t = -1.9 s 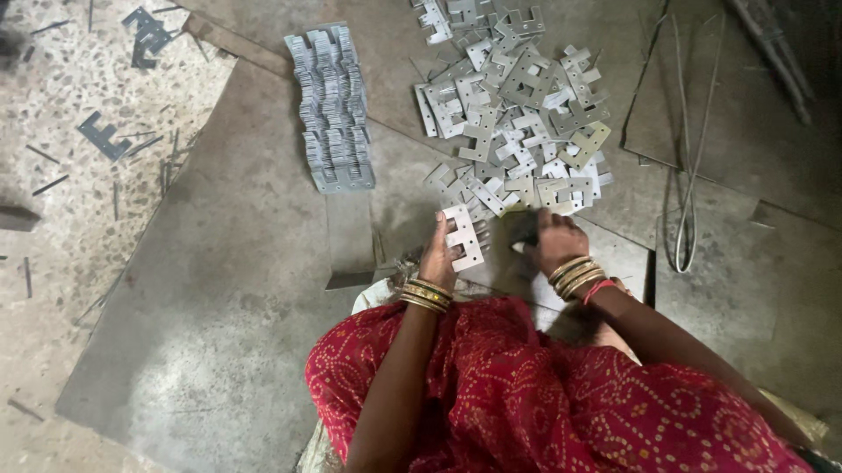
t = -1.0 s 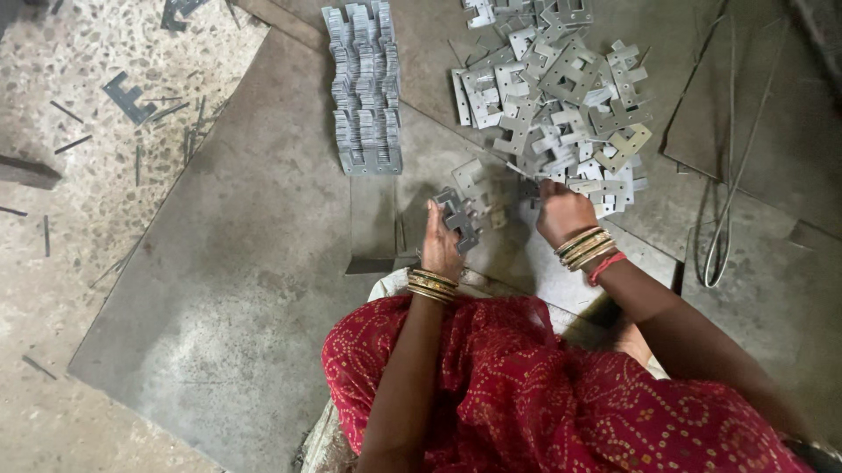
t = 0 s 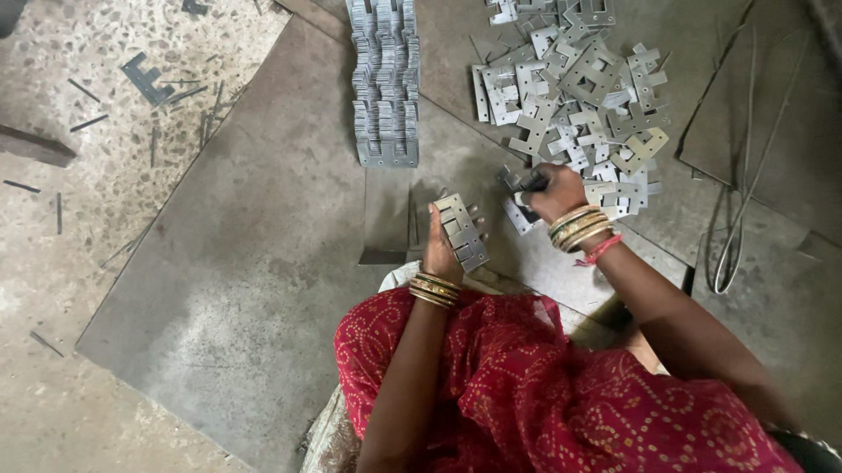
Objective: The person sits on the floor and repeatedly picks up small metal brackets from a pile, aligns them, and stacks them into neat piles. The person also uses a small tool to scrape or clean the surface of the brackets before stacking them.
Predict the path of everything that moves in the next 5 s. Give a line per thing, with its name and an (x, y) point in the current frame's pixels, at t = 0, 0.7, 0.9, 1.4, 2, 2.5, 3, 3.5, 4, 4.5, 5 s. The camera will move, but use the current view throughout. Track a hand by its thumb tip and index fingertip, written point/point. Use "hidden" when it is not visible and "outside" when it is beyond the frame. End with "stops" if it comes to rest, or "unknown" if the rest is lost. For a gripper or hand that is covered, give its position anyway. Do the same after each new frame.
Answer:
stack of E-shaped metal plates: (460, 233) (475, 230) (476, 229) (492, 239) (511, 247) (506, 245) (506, 255) (508, 249) stops
left hand: (426, 209)/(462, 201) (426, 203)/(465, 195) (431, 201)/(474, 195) (461, 203)/(467, 211) (486, 206)/(502, 215) (480, 207)/(513, 219) (478, 213)/(523, 229) (489, 212)/(523, 225) (476, 209)/(513, 225) (462, 206)/(515, 218) (470, 211)/(514, 224)
right hand: (518, 194)/(521, 181) (513, 232)/(524, 201) (522, 225)/(510, 188) (576, 222)/(588, 186) (597, 228)/(589, 209) (591, 236)/(591, 214) (631, 219)/(654, 201) (625, 237)/(634, 227) (596, 219)/(634, 187) (591, 217)/(637, 189) (597, 198)/(605, 175)

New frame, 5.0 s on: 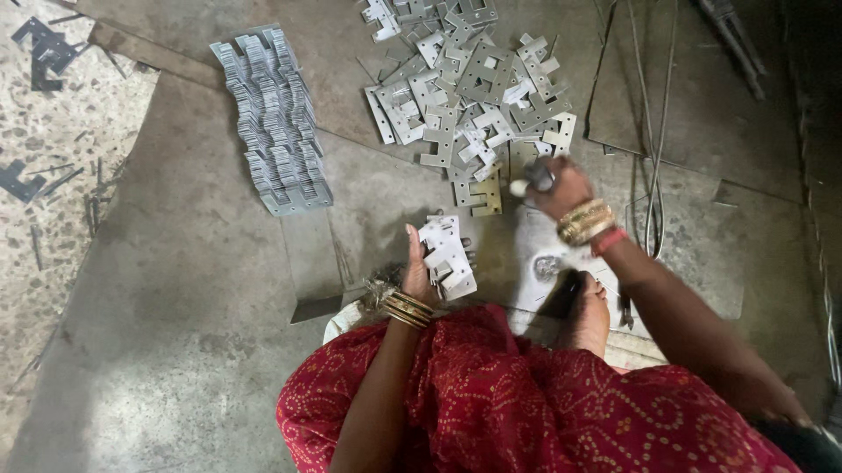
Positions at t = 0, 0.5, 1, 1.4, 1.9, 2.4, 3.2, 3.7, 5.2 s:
yellowish E-shaped metal plate: (558, 135) (521, 198) (517, 202) (504, 214) hidden hidden hidden hidden hidden
right hand: (521, 189)/(523, 164) (550, 222)/(550, 196) (564, 230)/(544, 200) (536, 223)/(530, 207) (535, 199)/(515, 186) (545, 213)/(526, 205) (579, 206)/(559, 195) (574, 221)/(562, 191) (510, 194)/(518, 161)

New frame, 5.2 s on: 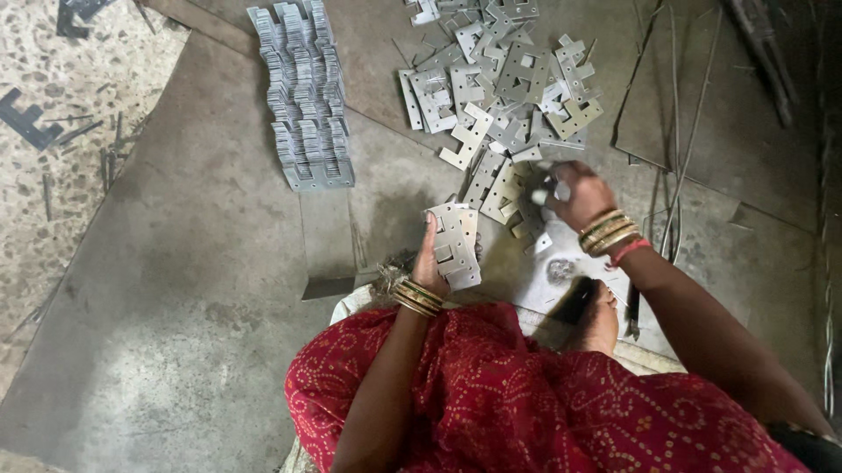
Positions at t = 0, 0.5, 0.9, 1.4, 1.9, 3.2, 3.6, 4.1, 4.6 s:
left hand: (427, 215)/(465, 220) (421, 212)/(455, 207) (420, 211)/(456, 212) (416, 215)/(459, 214) (417, 213)/(455, 214) (430, 218)/(460, 220) (438, 216)/(464, 221) (441, 218)/(463, 219) (444, 225)/(457, 223)
right hand: (528, 195)/(540, 162) (530, 196)/(537, 170) (544, 222)/(548, 199) (539, 196)/(489, 176) (522, 186)/(496, 180) (536, 231)/(534, 196) (528, 214)/(521, 195) (536, 190)/(536, 178) (512, 158)/(520, 117)

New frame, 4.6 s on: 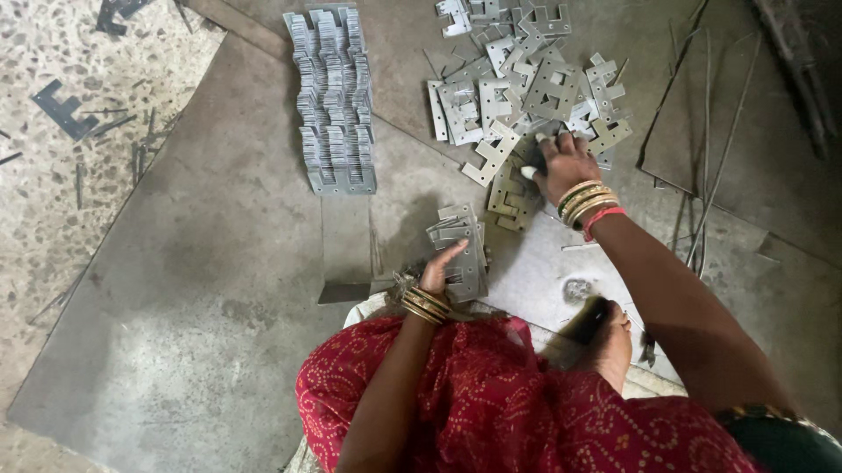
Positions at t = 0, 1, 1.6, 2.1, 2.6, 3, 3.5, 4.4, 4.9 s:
cream E-shaped metal plate: (491, 154) (491, 154) (491, 154) (491, 154) (491, 154) (502, 217) (501, 225) hidden hidden
olive E-shaped metal plate: (512, 197) (512, 197) (482, 223) (458, 244) hidden hidden hidden hidden hidden
left hand: (458, 237)/(471, 235) (455, 235)/(471, 233) (454, 240)/(465, 238) (427, 227)/(454, 225) (453, 236)/(467, 235) (450, 239)/(463, 235) (452, 234)/(469, 232) (440, 233)/(465, 229) (448, 231)/(465, 230)
right hand: (531, 175)/(541, 134) (541, 207)/(552, 184) (494, 202)/(475, 168) (540, 208)/(511, 190) (564, 199)/(558, 191) (527, 194)/(491, 183) (529, 224)/(530, 204) (544, 218)/(532, 200) (589, 227)/(581, 193)

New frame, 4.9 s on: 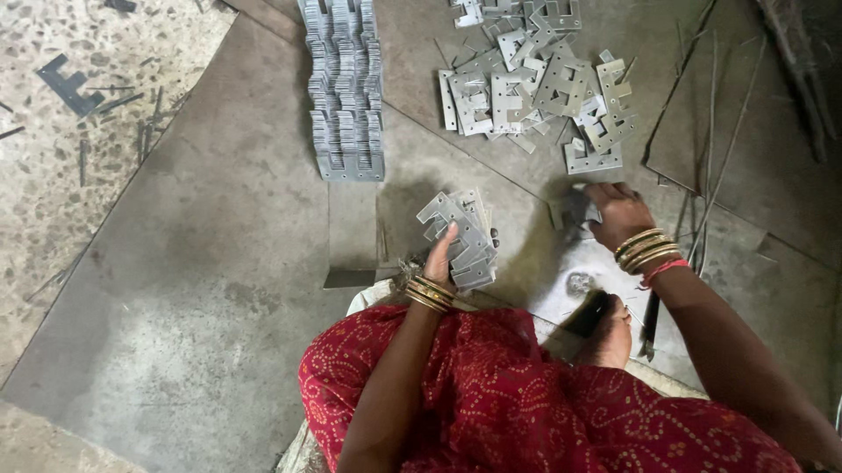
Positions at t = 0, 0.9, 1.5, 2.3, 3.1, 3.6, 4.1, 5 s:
stack of E-shaped metal plates: (460, 238) (481, 230) (487, 246) (503, 233) (515, 232) (522, 237) (507, 242) (520, 241)
left hand: (452, 222)/(468, 222) (497, 238)/(492, 214) (485, 216)/(478, 206) (461, 194)/(476, 172) (509, 258)/(509, 211) (512, 266)/(516, 202) (479, 226)/(478, 219) (517, 257)/(500, 222)
right hand: (592, 222)/(585, 188) (530, 243)/(549, 203) (505, 263)/(512, 216) (502, 258)/(534, 191) (549, 266)/(573, 228) (534, 268)/(552, 212) (531, 262)/(540, 220) (529, 264)/(546, 217)

